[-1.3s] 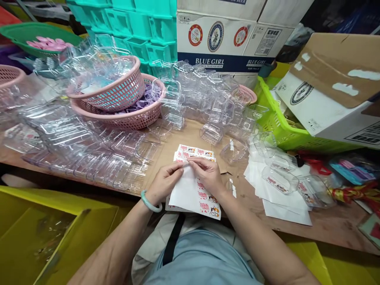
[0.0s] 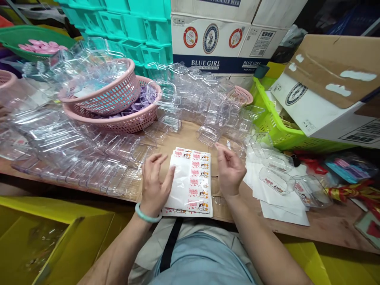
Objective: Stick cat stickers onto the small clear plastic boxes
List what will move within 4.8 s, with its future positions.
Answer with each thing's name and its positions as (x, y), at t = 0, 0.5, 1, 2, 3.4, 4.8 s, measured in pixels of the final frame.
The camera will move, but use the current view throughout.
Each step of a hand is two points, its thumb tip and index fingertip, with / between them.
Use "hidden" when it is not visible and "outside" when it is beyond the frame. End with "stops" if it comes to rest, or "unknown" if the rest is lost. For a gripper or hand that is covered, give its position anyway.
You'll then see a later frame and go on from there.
small clear plastic box: (233, 149) (233, 149) (230, 153) (200, 173) (196, 171) (247, 192)
cat sticker: (220, 147) (217, 168) (238, 144) (205, 172) (201, 168) (239, 192)
left hand: (177, 168)/(174, 156) (212, 172)/(213, 169) (208, 161)/(212, 160) (196, 175)/(198, 158) (201, 171)/(199, 157) (233, 191)/(230, 177)
right hand: (216, 153)/(215, 146) (226, 165)/(220, 166) (236, 147)/(239, 137) (211, 170)/(210, 173) (204, 169)/(204, 173) (265, 189)/(250, 181)

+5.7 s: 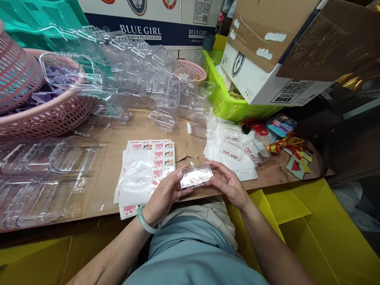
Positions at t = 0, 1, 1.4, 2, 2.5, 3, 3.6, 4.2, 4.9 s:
cat sticker sheet: (144, 177) (144, 177) (144, 177) (144, 177) (144, 177) (140, 173) (137, 188) (137, 199) (137, 199)
small clear plastic box: (196, 177) (194, 176) (193, 178) (207, 183) (265, 139) (259, 134) stops
cat sticker: (196, 178) (195, 177) (195, 180) (206, 186) hidden hidden hidden hidden hidden
left hand: (182, 172)/(190, 165) (180, 175)/(187, 165) (183, 177)/(186, 163) (186, 176)/(190, 169) (168, 171)/(165, 159) (129, 153)/(129, 152) (137, 159)/(144, 154) (138, 164)/(146, 155) (140, 158)/(145, 158)
right hand: (211, 179)/(207, 164) (210, 178)/(205, 164) (213, 180)/(205, 163) (216, 186)/(219, 166) (260, 140)/(275, 135) (159, 151)/(153, 139) (139, 155)/(134, 154) (138, 159)/(133, 156) (146, 154)/(140, 155)

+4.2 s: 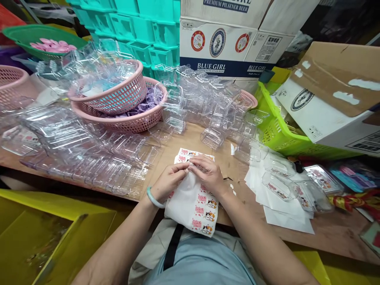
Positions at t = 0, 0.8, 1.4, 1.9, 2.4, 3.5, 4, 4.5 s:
cat sticker sheet: (192, 203) (194, 203) (204, 196) (193, 190) (188, 189) stops
small clear plastic box: (245, 153) (245, 153) (245, 153) (245, 153) (245, 153) (220, 163) (209, 173) (208, 174)
cat sticker: hidden (200, 163) (204, 158) (216, 152) (214, 166) (256, 155) (216, 172) (212, 174)
left hand: (192, 171)/(197, 165) (195, 167)/(196, 168) (192, 166)/(193, 168) (187, 162)/(184, 164) (210, 165)/(211, 167) (214, 160)/(214, 150) (206, 167)/(209, 162) (206, 167)/(211, 163)
right hand: (191, 167)/(188, 163) (198, 165)/(194, 164) (204, 159)/(201, 158) (221, 149)/(218, 148) (214, 173)/(221, 157) (237, 162)/(256, 154) (224, 173)/(223, 173) (217, 175)/(216, 178)

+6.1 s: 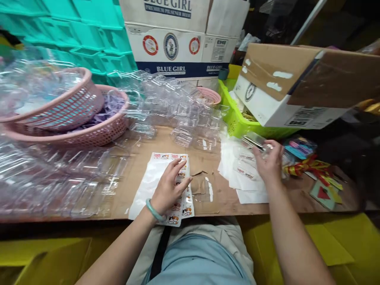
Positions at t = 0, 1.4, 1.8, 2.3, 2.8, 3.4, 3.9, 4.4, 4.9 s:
cat sticker sheet: (154, 190) (166, 182) (181, 188) (170, 187) (164, 191) stops
small clear plastic box: (205, 143) (205, 143) (205, 143) (205, 143) (205, 143) (203, 143) (179, 168) (175, 173) (173, 174)
cat sticker: hidden (166, 152) (172, 164) (200, 145) (187, 167) (188, 170) (175, 170) stops
left hand: (187, 177)/(185, 162) (158, 160)/(162, 164) (168, 169)/(174, 174) (154, 165)/(155, 158) (181, 167)/(184, 171) (189, 164)/(192, 165) (174, 168)/(175, 159) (169, 176)/(172, 164) (169, 177)/(172, 163)
right hand: (251, 151)/(259, 143) (166, 159)/(167, 150) (170, 169)/(165, 167) (205, 148)/(205, 147) (185, 169)/(187, 163) (210, 139)/(206, 130) (190, 174)/(190, 163) (181, 170)/(183, 171) (179, 168)/(181, 171)

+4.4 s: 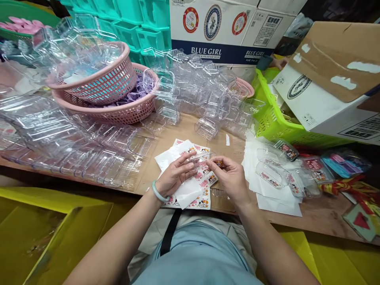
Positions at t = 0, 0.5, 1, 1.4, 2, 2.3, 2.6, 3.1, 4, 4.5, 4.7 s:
cat sticker sheet: (185, 180) (185, 180) (185, 180) (185, 180) (187, 175) (190, 176) (194, 176) (192, 173) (177, 186) stops
small clear plastic box: (199, 164) (199, 164) (198, 164) (211, 164) (248, 154) stops
small clear plastic box: (207, 128) (207, 128) (207, 128) (207, 128) (207, 128) (207, 128) (207, 128) (207, 128) (207, 129) (207, 135) (200, 146)
cat sticker: (202, 161) (202, 160) (202, 162) (215, 164) hidden hidden hidden hidden hidden hidden hidden
cat sticker: hidden hidden hidden hidden hidden (194, 156) (196, 156) (205, 153) (229, 137) (215, 136) (206, 143)
left hand: (193, 165)/(196, 153) (193, 166)/(197, 153) (198, 166)/(198, 155) (205, 166)/(203, 155) (173, 157)/(168, 152) (180, 155)/(175, 154) (182, 156)/(180, 146) (176, 156)/(174, 142) (205, 126)/(197, 122) (205, 132)/(196, 134) (198, 144)/(194, 141)
right hand: (208, 162)/(208, 163) (207, 160)/(207, 163) (205, 163)/(205, 165) (212, 163)/(228, 146) (241, 156)/(248, 149) (196, 152)/(197, 140) (184, 166)/(189, 156) (212, 151)/(208, 152) (226, 142)/(229, 140) (217, 140)/(214, 129) (210, 151)/(206, 148)

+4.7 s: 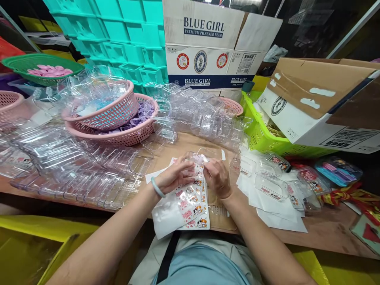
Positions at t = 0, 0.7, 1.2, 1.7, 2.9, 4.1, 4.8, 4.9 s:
cat sticker sheet: (174, 204) (174, 204) (174, 204) (174, 204) (185, 197) (177, 191) stops
small clear plastic box: (196, 163) (193, 178) (190, 179) (191, 179) (244, 189) (244, 189) hidden hidden
cat sticker: (201, 160) (198, 176) (196, 178) (198, 179) hidden hidden hidden hidden
cat sticker: hidden hidden hidden hidden (192, 186) (221, 164) (193, 172) (199, 173)
left hand: (193, 162)/(191, 159) (186, 177)/(190, 168) (186, 177)/(191, 168) (193, 181)/(192, 170) (173, 171)/(167, 159) (170, 180)/(159, 164) (199, 174)/(199, 169) (203, 175)/(204, 173)
right hand: (206, 168)/(201, 165) (205, 172)/(207, 175) (198, 176)/(202, 179) (200, 177)/(203, 179) (194, 178)/(193, 178) (228, 165)/(224, 160) (215, 158)/(212, 151) (212, 152)/(203, 142)

